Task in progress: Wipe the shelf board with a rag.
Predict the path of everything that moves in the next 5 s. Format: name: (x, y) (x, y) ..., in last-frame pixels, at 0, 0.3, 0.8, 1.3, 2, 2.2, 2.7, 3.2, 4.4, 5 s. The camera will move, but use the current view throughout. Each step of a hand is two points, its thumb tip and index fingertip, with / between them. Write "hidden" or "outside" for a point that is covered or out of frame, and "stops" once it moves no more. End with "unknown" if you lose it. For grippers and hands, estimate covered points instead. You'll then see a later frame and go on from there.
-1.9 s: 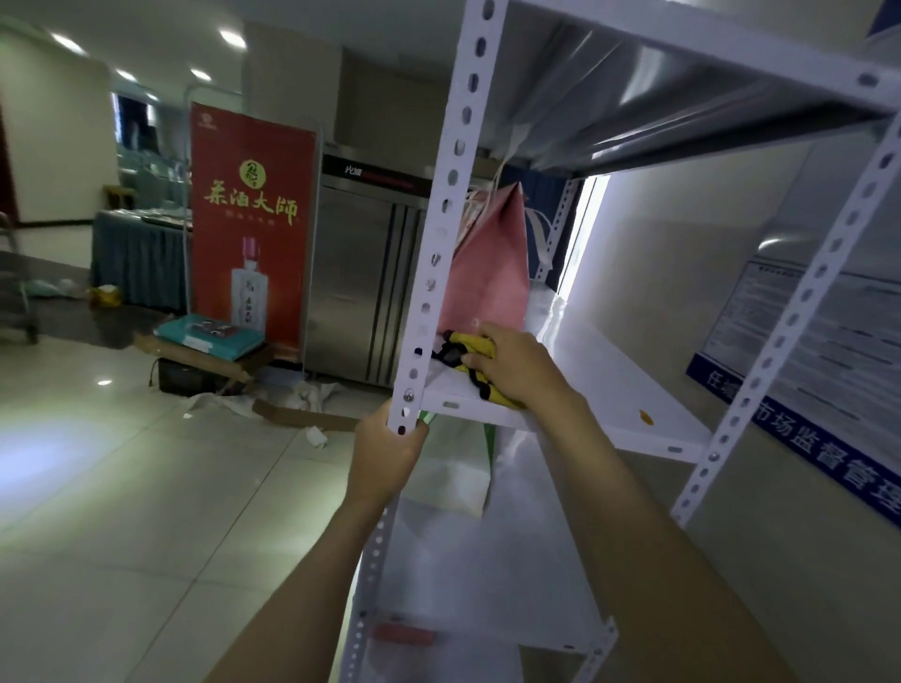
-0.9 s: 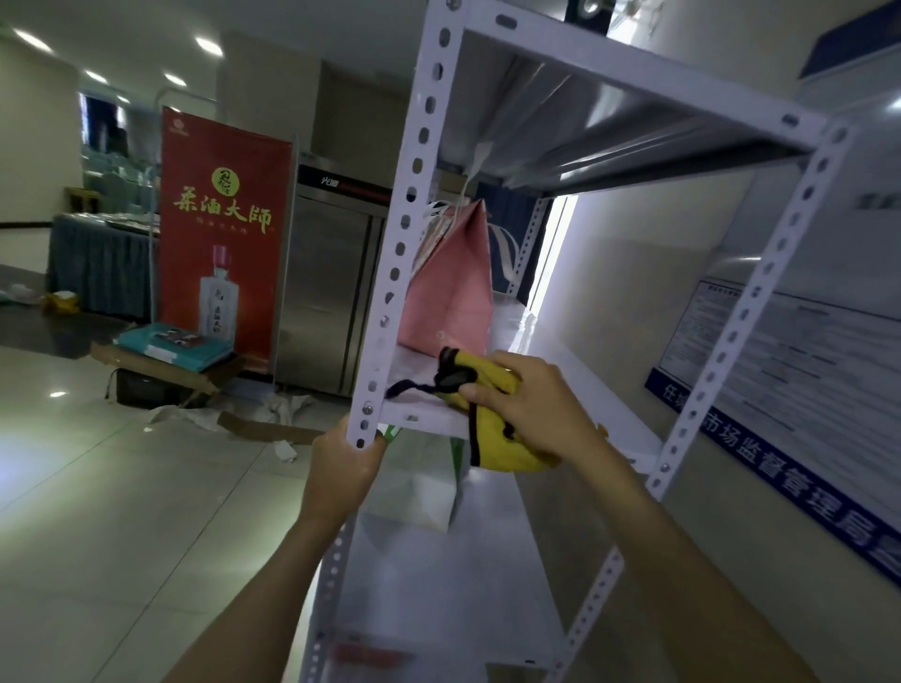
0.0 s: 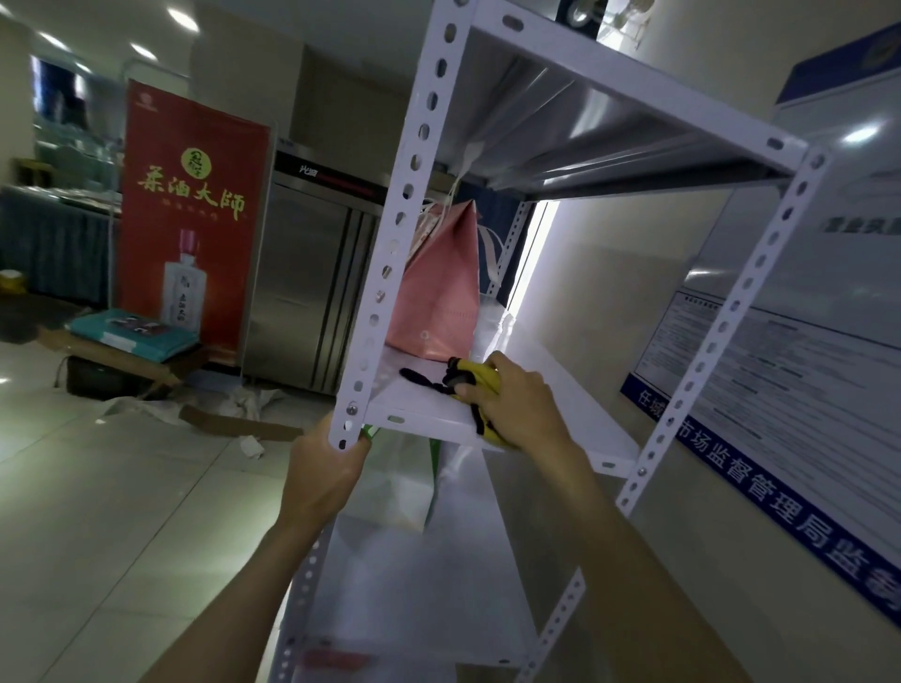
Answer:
yellow rag with black trim: (479, 394) (563, 402) (495, 403) (441, 593) outside outside outside outside outside outside
left hand: (365, 432)/(349, 454) (364, 433)/(350, 452) (366, 436)/(358, 447) (344, 513)/(341, 493) (320, 598)/(310, 578) (315, 621)/(301, 616) outside/(285, 676) outside outside outside
right hand: (455, 382)/(481, 387) (552, 395)/(572, 399) (479, 388)/(507, 393) (422, 566)/(443, 560) outside outside outside outside outside outside

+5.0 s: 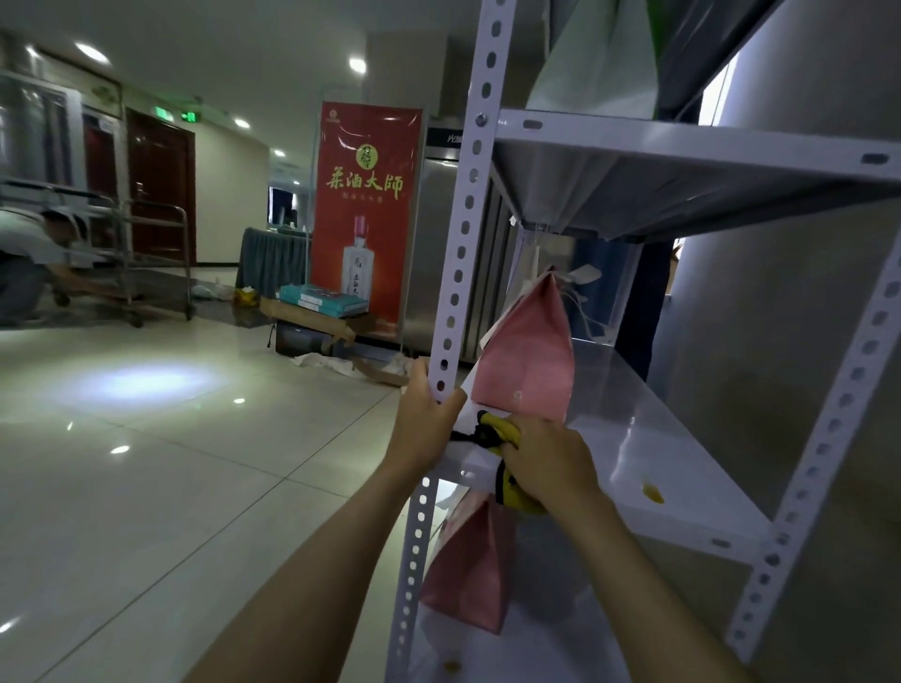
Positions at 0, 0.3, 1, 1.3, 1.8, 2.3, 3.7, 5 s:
yellow rag with black trim: (504, 453) (488, 429) (494, 439) (489, 427) (618, 484) (628, 448) (630, 439) outside
left hand: (459, 392)/(447, 383) (460, 391)/(448, 384) (456, 382)/(445, 382) (457, 383)/(444, 380) (463, 388)/(444, 369) (458, 383)/(446, 382) (453, 379)/(442, 383) (442, 525)/(424, 479)
right hand: (513, 440)/(504, 439) (492, 426)/(489, 427) (487, 427)/(498, 428) (483, 420)/(499, 428) (609, 462)/(601, 465) (624, 440)/(614, 435) (621, 436)/(619, 433) (572, 651)/(557, 626)

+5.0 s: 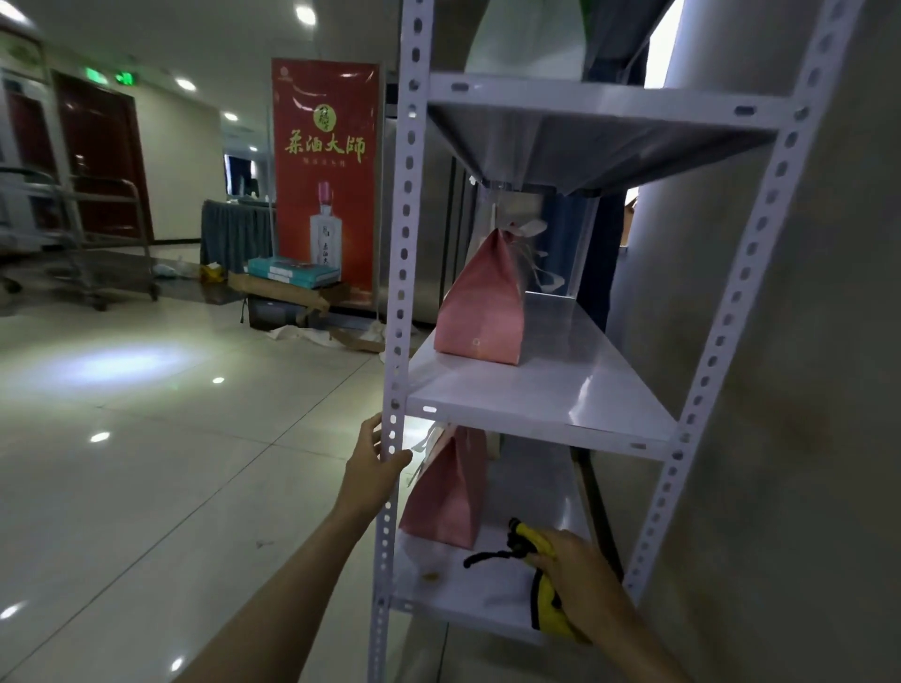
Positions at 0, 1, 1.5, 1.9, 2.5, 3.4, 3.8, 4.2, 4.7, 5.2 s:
yellow rag with black trim: (542, 575) (533, 572) (496, 569) (561, 574) (523, 595) (403, 589) (449, 602) (466, 595) (411, 579) (539, 604)
left hand: (410, 453)/(393, 417) (401, 463)/(393, 463) (398, 460)/(393, 465) (399, 461)/(393, 459) (399, 462)/(393, 461) (403, 463)/(392, 459) (402, 467)/(395, 467) (400, 466)/(392, 463) (405, 463)/(392, 458) (400, 474)/(394, 470)
right hand: (522, 543)/(510, 525) (537, 587)/(535, 564) (506, 597)/(511, 564) (560, 614)/(568, 582) (531, 592)/(525, 579) (401, 592)/(403, 576) (466, 609)/(443, 578) (479, 597)/(458, 577) (423, 578)/(414, 555) (553, 617)/(543, 586)

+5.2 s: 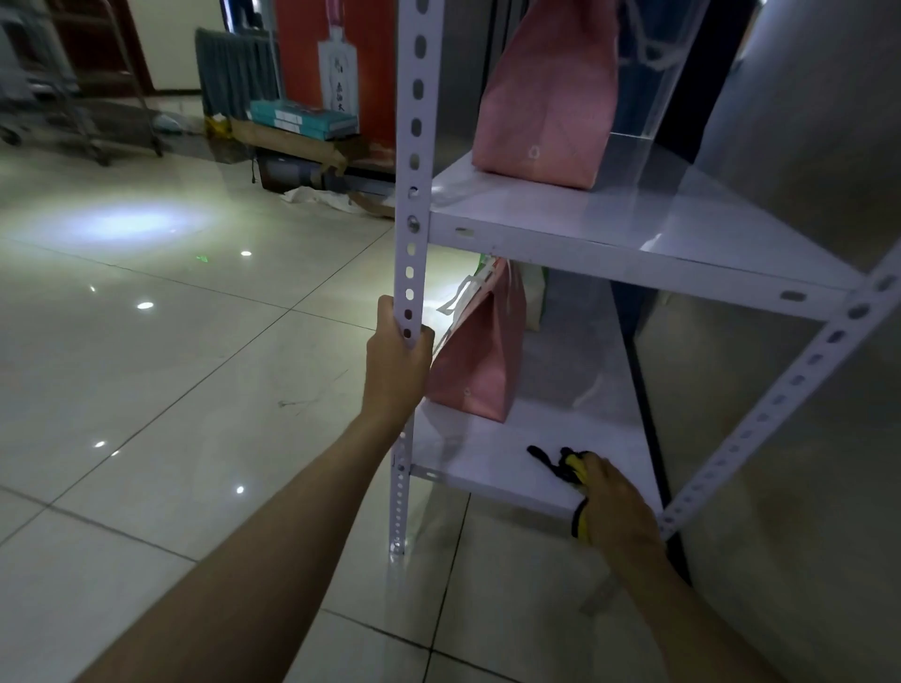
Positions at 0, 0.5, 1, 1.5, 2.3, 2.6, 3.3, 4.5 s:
yellow rag with black trim: (577, 482) (547, 463) (454, 447) (449, 472) (524, 502) (485, 580) (292, 458) hidden
left hand: (419, 332)/(411, 325) (417, 323)/(405, 315) (419, 329)/(407, 317) (424, 326)/(412, 322) (477, 425)/(484, 450) (527, 509)/(512, 486) (263, 426)/(201, 347) unknown
right hand: (592, 495)/(583, 464) (565, 480)/(561, 467) (465, 466)/(459, 446) (467, 492)/(448, 456) (536, 478)/(510, 428) (473, 590)/(475, 484) (324, 439)/(330, 430) unknown

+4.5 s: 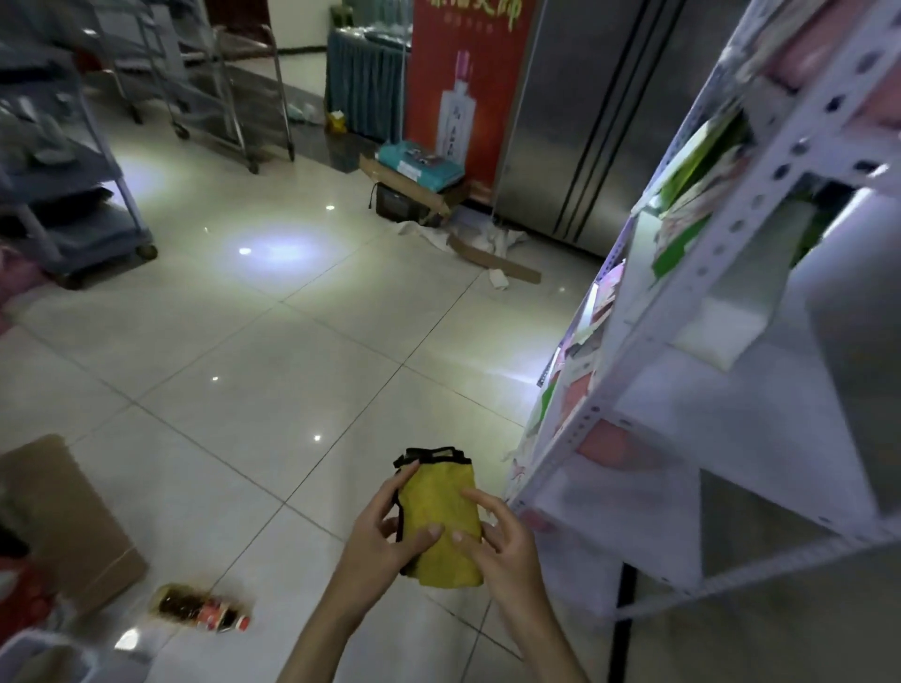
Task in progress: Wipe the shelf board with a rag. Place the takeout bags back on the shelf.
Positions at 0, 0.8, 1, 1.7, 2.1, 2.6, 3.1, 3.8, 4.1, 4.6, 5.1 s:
yellow rag with black trim: (439, 518) (719, 504) (750, 462) (727, 421) (707, 396) stops
left hand: (441, 524)/(420, 462) (725, 504)/(709, 458) (757, 460)/(744, 416) (725, 414)/(710, 385) (684, 435)/(682, 433) (452, 451)/(454, 448) (306, 397)/(313, 397) (406, 255)/(409, 259) (420, 238)/(422, 242) (439, 197)/(443, 202) (512, 194)/(514, 201)
right hand: (448, 537)/(461, 497) (731, 523)/(752, 493) (756, 481)/(780, 451) (735, 432)/(736, 418) (756, 460)/(760, 463) (529, 487)/(533, 493) (388, 421)/(396, 423) (460, 285)/(461, 290) (459, 272)/(460, 276) (474, 217)/(474, 221) (531, 220)/(529, 226)

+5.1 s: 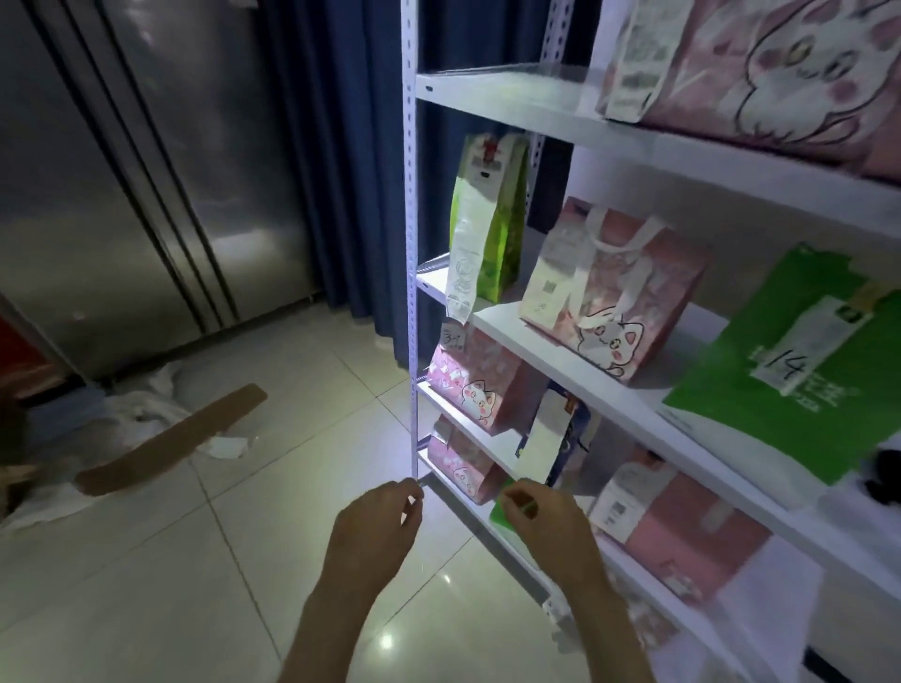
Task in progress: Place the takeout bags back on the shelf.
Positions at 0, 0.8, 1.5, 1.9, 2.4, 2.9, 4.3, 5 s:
pink cat takeout bag with blue tape: (612, 292) (612, 292) (612, 292) (612, 292) (600, 305) (546, 336) (358, 371) (345, 365)
left hand: (414, 494)/(419, 492) (463, 357)/(468, 358) (493, 318)/(502, 317) (527, 294)/(532, 290) (529, 295)/(540, 285) (469, 319)/(475, 309) (336, 359)/(340, 349) (320, 361)/(325, 351)
right hand: (501, 498)/(503, 505) (509, 394)/(501, 399) (562, 386)/(560, 380) (599, 345)/(602, 332) (620, 352)/(634, 332) (581, 391)/(589, 368) (448, 416)/(448, 410) (478, 391)/(478, 395)

